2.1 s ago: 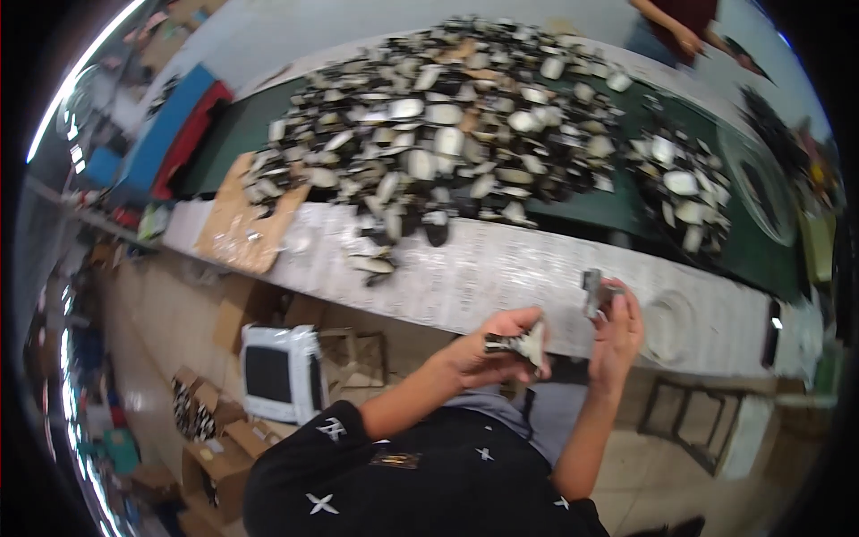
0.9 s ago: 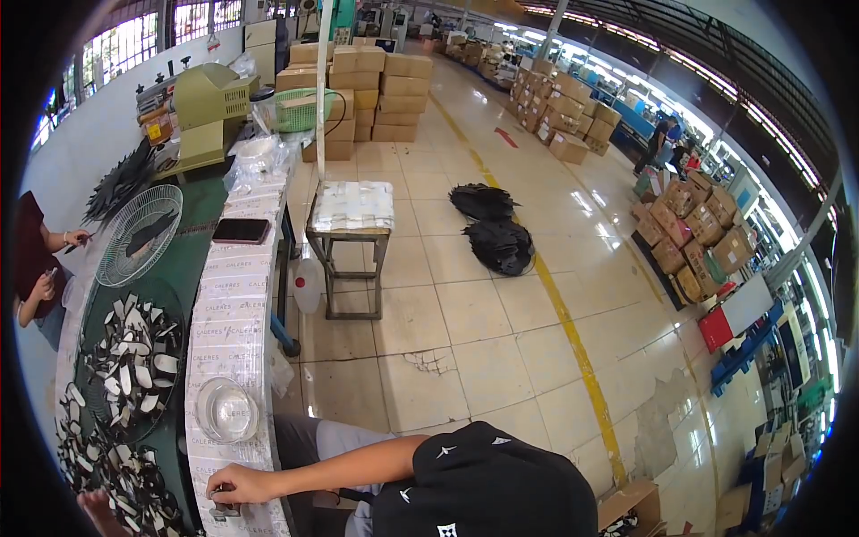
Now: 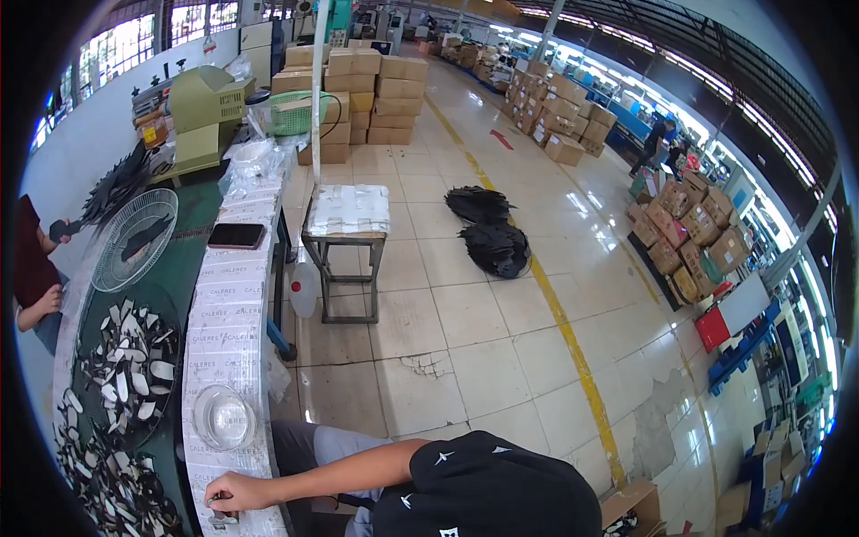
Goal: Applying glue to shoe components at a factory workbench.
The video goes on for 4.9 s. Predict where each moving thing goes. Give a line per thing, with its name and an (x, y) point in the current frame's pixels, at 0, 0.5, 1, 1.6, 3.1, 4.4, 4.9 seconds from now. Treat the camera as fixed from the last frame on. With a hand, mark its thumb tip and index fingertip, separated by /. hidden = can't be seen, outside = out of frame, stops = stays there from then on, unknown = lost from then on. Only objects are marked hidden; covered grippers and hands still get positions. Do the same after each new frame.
small grey metal hand tool: (224, 514) (226, 522) (226, 518) (223, 512) (219, 495) (229, 483) (273, 535)
right hand: (214, 506)/(214, 508) (218, 512)/(218, 511) (216, 508)/(215, 508) (215, 505)/(212, 506) (216, 482)/(210, 481) (238, 475)/(230, 471) (289, 528)/(268, 529)

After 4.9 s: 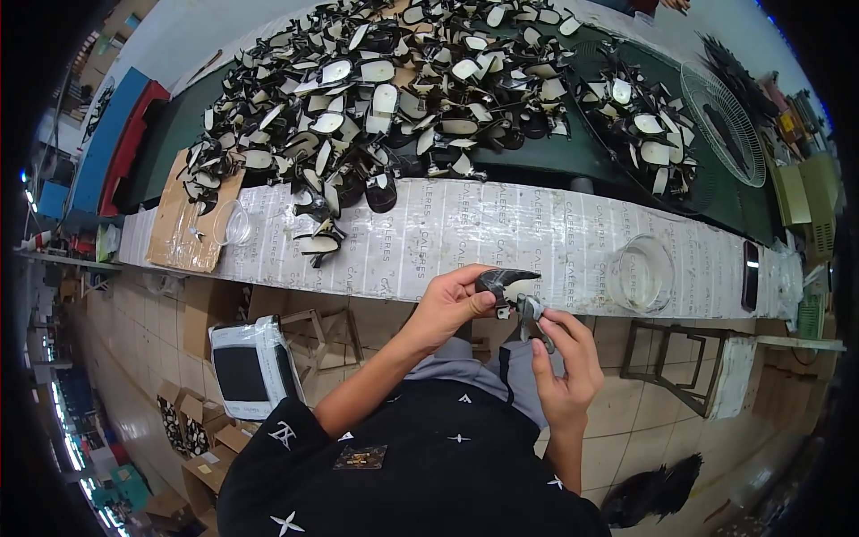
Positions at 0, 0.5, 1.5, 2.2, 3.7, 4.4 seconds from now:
black and white shoe heel: (503, 285) (506, 284) (516, 285) stops
small grey metal hand tool: (532, 320) (524, 314) (536, 312) (570, 305) (566, 308) (559, 308)
left hand: (493, 295)/(504, 274) (493, 296)/(506, 276) (506, 293)/(519, 276) (503, 289)/(517, 275) (497, 272)/(517, 271) (499, 270)/(518, 279)
right hand: (536, 342)/(547, 322) (526, 334)/(537, 308) (544, 323)/(549, 300) (573, 319)/(586, 298) (572, 319)/(583, 300) (570, 314)/(579, 294)

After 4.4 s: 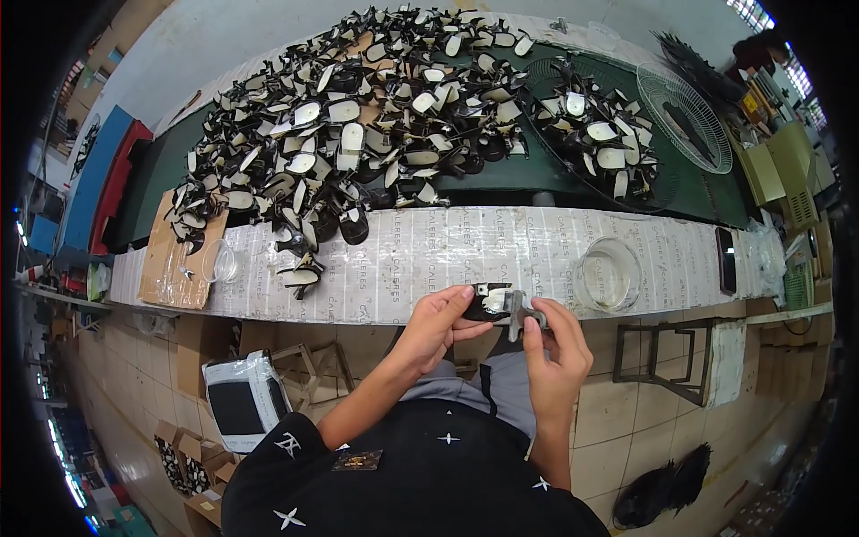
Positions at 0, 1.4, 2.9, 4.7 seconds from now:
black and white shoe heel: (489, 302) (528, 400) (524, 274) hidden
small grey metal hand tool: (522, 315) (532, 245) hidden (500, 246)
left hand: (465, 288)/(485, 295) (514, 352)/(536, 384) (502, 242)/(534, 254) (316, 174)/(304, 172)
right hand: (534, 321)/(540, 301) (557, 247)/(550, 231) (516, 259)/(513, 247) (502, 234)/(498, 232)

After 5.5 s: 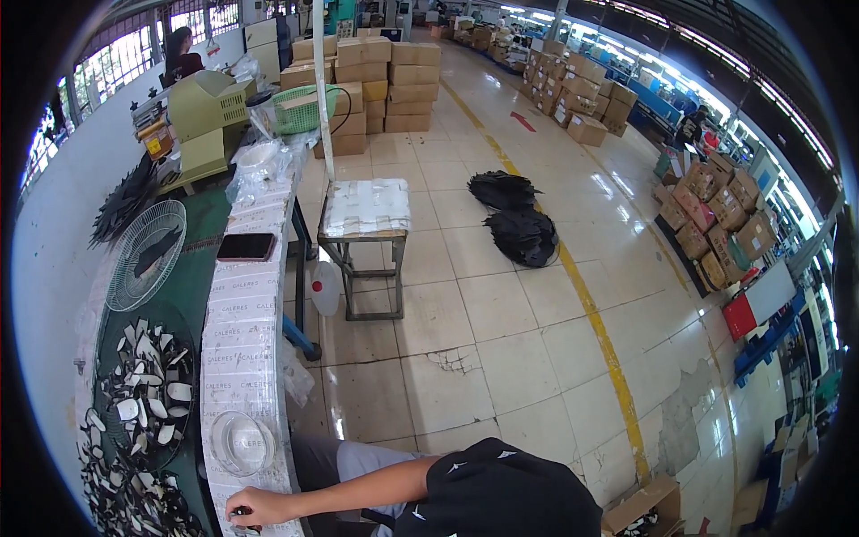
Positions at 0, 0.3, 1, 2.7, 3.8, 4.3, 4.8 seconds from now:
small grey metal hand tool: (247, 521) (237, 527) (230, 515) (238, 508) outside outside outside
right hand: (233, 524)/(234, 524) (226, 521)/(227, 523) (226, 520)/(224, 517) (244, 499)/(232, 491) outside outside outside

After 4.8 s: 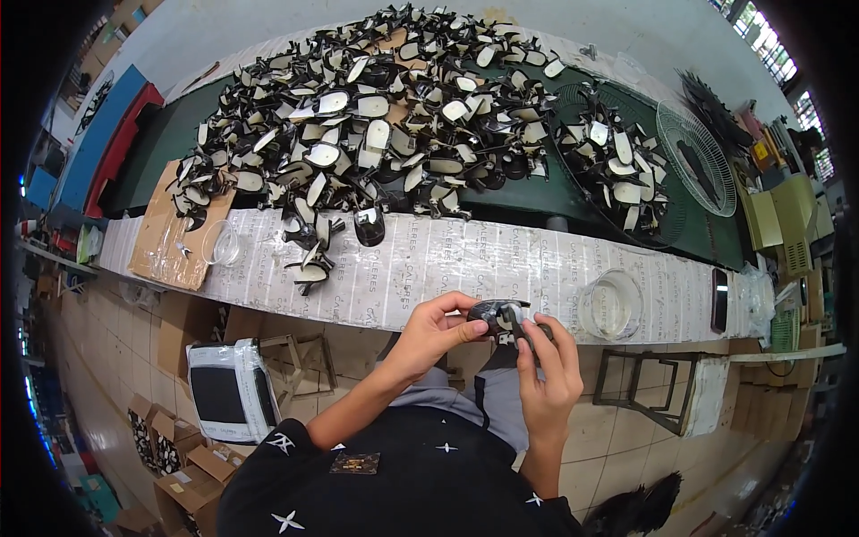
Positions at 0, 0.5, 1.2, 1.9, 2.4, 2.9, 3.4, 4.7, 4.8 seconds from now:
black and white shoe heel: (495, 318) (491, 319) (487, 314) (493, 316) (496, 317) (498, 322) (495, 322) (437, 363) (434, 359)
small grey metal hand tool: (518, 330) (547, 332) (510, 337) (525, 334) (538, 333) (533, 326) (549, 336) (534, 271) (527, 268)
left hand: (482, 325)/(486, 311) (473, 319)/(478, 310) (473, 315)/(477, 309) (475, 310)/(480, 307) (477, 317)/(481, 307) (484, 328)/(485, 314) (470, 321)/(480, 310) (435, 357)/(458, 344) (432, 351)/(458, 342)
right hand: (524, 343)/(529, 323) (556, 345)/(566, 327) (520, 347)/(527, 325) (531, 346)/(538, 327) (549, 343)/(558, 323) (533, 341)/(540, 320) (560, 345)/(568, 327) (558, 272)/(552, 256) (550, 268)/(544, 256)

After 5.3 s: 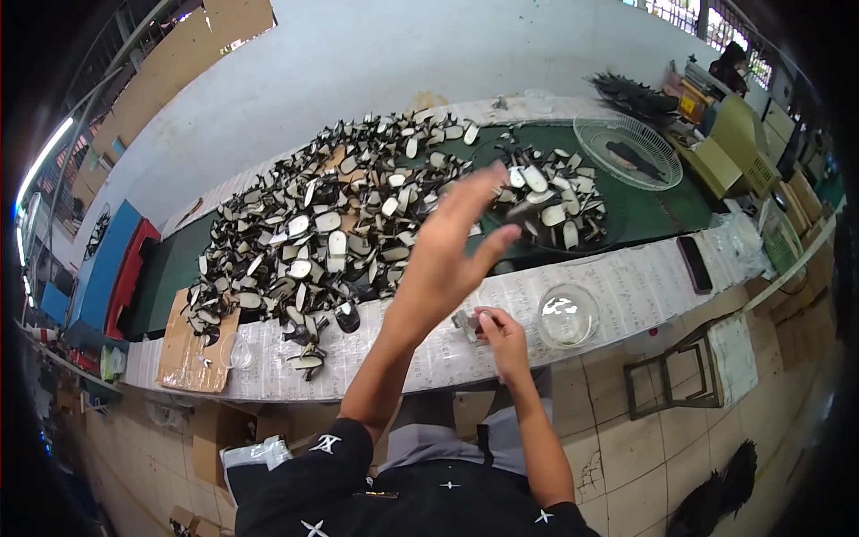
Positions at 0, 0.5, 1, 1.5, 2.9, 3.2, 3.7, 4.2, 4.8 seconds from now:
small grey metal hand tool: (467, 322) (460, 326) (460, 326) (460, 327) (472, 368) (472, 373) (481, 370) (482, 365) (498, 362)
black and white shoe heel: (348, 317) (343, 315) (340, 313) (375, 314) (461, 358) (461, 361) stops
left hand: (513, 232)/(505, 182) (364, 310)/(321, 287) (346, 316)/(329, 302) (378, 316)/(371, 304) (447, 364)/(451, 354) (445, 366)/(451, 359) (447, 367)/(452, 359) (453, 371)/(454, 363) (442, 362)/(451, 360)
right hand: (483, 316)/(475, 312) (474, 320)/(467, 314) (474, 318)/(466, 310) (473, 321)/(465, 314) (480, 376)/(482, 359) (486, 373)/(486, 358) (494, 370)/(493, 355) (487, 368)/(489, 352) (511, 364)/(514, 350)

